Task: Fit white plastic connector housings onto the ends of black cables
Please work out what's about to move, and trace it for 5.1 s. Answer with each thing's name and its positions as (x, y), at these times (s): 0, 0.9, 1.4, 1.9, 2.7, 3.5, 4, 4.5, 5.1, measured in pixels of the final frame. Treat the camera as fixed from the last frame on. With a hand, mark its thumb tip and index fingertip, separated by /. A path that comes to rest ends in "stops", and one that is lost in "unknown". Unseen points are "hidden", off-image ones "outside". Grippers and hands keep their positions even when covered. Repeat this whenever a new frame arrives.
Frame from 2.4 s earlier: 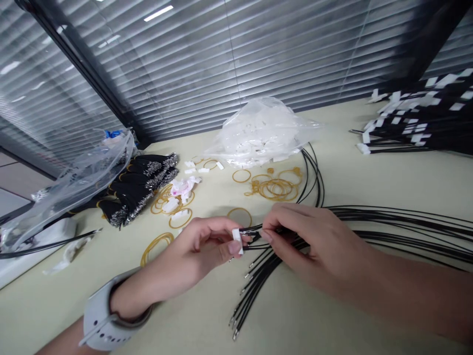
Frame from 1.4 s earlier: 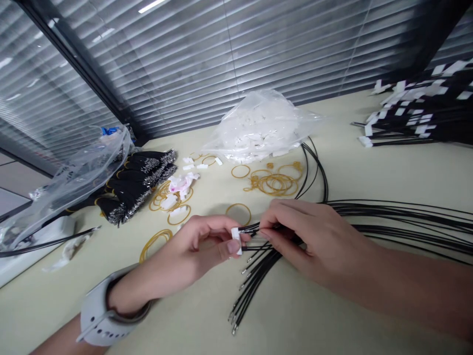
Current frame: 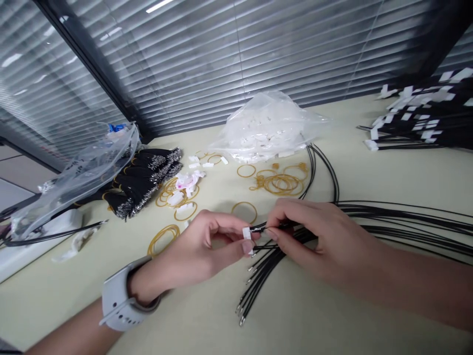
white connector housing: (248, 239) (252, 243) (251, 242) (248, 241) (248, 240) (251, 249) (246, 244) (248, 246) (254, 253)
bunch of black cables: (262, 228) (261, 232) (261, 233) (260, 230) (265, 228) (261, 236) (263, 231) (264, 235) (264, 242)
left hand: (257, 244)/(254, 253) (264, 250)/(259, 260) (261, 250)/(257, 262) (260, 248)/(256, 258) (258, 247)/(256, 253) (261, 256)/(262, 267) (259, 251)/(252, 257) (261, 252)/(259, 254) (266, 262)/(260, 272)
right hand: (277, 226)/(276, 237) (270, 231)/(271, 241) (269, 234)/(270, 245) (272, 226)/(274, 235) (279, 217)/(284, 229) (278, 235)/(277, 248) (282, 229)/(278, 243) (280, 232)/(279, 244) (278, 237)/(279, 251)

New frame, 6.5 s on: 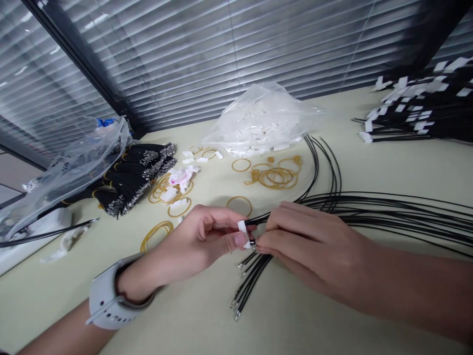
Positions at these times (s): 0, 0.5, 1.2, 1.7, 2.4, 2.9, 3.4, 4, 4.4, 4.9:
white connector housing: (244, 233) (246, 231) (235, 216) (233, 213) (233, 212) (233, 213) (233, 215) (238, 224) (240, 225) (238, 218)
bunch of black cables: (261, 221) (263, 219) (255, 210) (252, 209) (254, 208) (254, 209) (253, 211) (256, 217) (256, 217) (255, 213)
left hand: (252, 238)/(254, 240) (254, 236)/(256, 242) (246, 218)/(245, 219) (245, 217)/(244, 217) (246, 217)/(242, 220) (243, 217)/(243, 220) (245, 218)/(241, 228) (248, 228)/(248, 235) (250, 227)/(250, 238) (250, 222)/(248, 231)
right hand: (275, 240)/(267, 252) (274, 246)/(265, 253) (274, 239)/(262, 241) (270, 222)/(268, 229) (279, 215)/(279, 223) (278, 220)/(277, 229) (275, 220)/(278, 230) (277, 225)/(276, 238) (278, 231)/(273, 243) (276, 228)/(267, 233)

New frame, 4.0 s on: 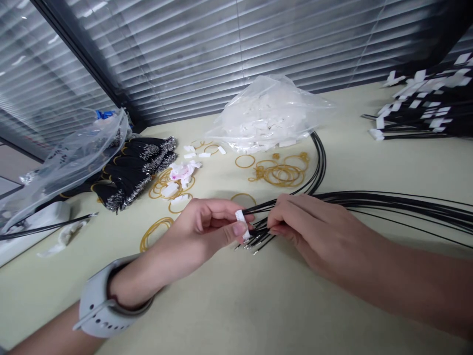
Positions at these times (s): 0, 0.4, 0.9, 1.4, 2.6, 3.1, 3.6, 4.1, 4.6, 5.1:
white connector housing: (242, 222) (244, 224) (242, 216) (237, 212) (241, 218) (242, 219) (243, 222) (245, 223) (255, 159) hidden
bunch of black cables: (261, 215) (261, 216) (261, 211) (258, 207) (261, 212) (262, 213) (263, 216) (265, 214) (287, 168) (326, 140)
left hand: (253, 227)/(252, 234) (255, 226)/(255, 237) (255, 220)/(252, 230) (251, 215)/(246, 226) (253, 223)/(247, 233) (253, 224)/(249, 235) (256, 229)/(252, 237) (255, 226)/(256, 235) (292, 230)/(270, 193) (294, 172)/(287, 177)
right hand: (283, 224)/(281, 237) (284, 230)/(279, 242) (282, 227)/(273, 232) (273, 231)/(274, 235) (286, 224)/(275, 231) (293, 223)/(278, 231) (288, 229)/(276, 237) (277, 232)/(271, 228) (268, 179)/(265, 180) (319, 105)/(278, 135)

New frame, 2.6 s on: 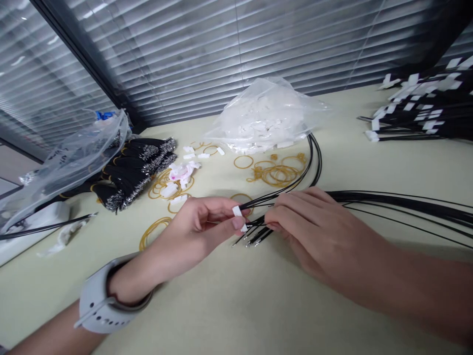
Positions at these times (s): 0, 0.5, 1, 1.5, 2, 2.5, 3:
white connector housing: (239, 217) (240, 218) (241, 221) (243, 222) (253, 159) hidden hidden
bunch of black cables: (259, 211) (260, 213) (260, 215) (262, 214) (283, 169) (320, 141) (319, 128)
left hand: (250, 222)/(245, 232) (251, 223)/(247, 234) (254, 228)/(250, 236) (253, 225)/(253, 234) (287, 228)/(268, 193) (291, 173)/(284, 177) (279, 233)/(249, 209)
right hand: (283, 223)/(272, 230) (290, 222)/(276, 230) (285, 228)/(273, 236) (274, 231)/(268, 227) (265, 179)/(262, 180) (313, 108)/(274, 136) (309, 101)/(278, 144)

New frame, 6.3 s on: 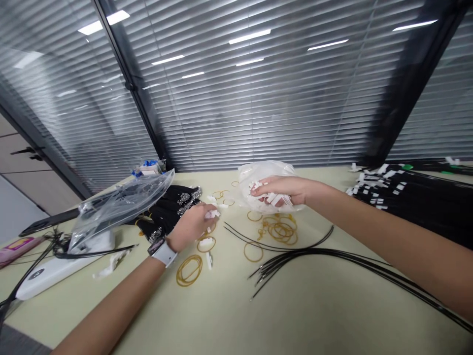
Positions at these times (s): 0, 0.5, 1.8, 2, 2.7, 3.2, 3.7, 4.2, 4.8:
crumpled pink and white wrapper: (211, 214) (201, 199) (196, 201) stops
handful of white connector housings: (272, 197) (238, 225) (247, 225) stops
white connector housing: hidden hidden hidden hidden (260, 237) (262, 255) (264, 256) (265, 259) (266, 260)
black cables with metal tips: hidden hidden (266, 272) (271, 266) (279, 254) (278, 255) (277, 256) (279, 260) (278, 261)
left hand: (219, 216)/(216, 212) (208, 202)/(204, 193) (215, 223)/(206, 226) (216, 220)/(209, 221) (264, 236)/(265, 231) (267, 257)/(262, 255) (270, 262)/(267, 261) (272, 264)/(269, 263) (272, 266)/(268, 265)
right hand: (251, 194)/(251, 195) (235, 233)/(239, 221) (266, 267)/(266, 268) (277, 264)/(276, 263) (285, 254)/(278, 259) (285, 252)/(283, 259) (284, 255)/(286, 264) (288, 259)/(292, 269) (287, 260)/(289, 269)

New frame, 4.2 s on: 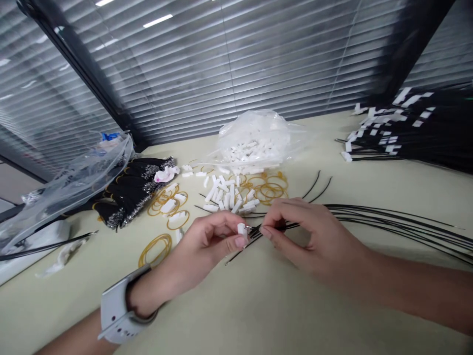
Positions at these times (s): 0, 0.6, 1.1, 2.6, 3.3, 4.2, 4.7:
white connector housing: (242, 231) (243, 232) (244, 234) (248, 244) (246, 242) (247, 254) (248, 244)
black cables with metal tips: (259, 230) (259, 231) (259, 233) (263, 247) (260, 241) (257, 249) (258, 234)
left hand: (249, 237)/(247, 236) (250, 239)/(247, 237) (252, 241)/(247, 240) (254, 255)/(255, 251) (254, 253)/(252, 250) (259, 263)/(253, 266) (252, 243)/(254, 243)
right hand: (271, 228)/(276, 239) (269, 229)/(272, 240) (269, 233)/(274, 245) (271, 250)/(280, 257) (269, 243)/(272, 251) (266, 248)/(267, 259) (266, 235)/(271, 245)

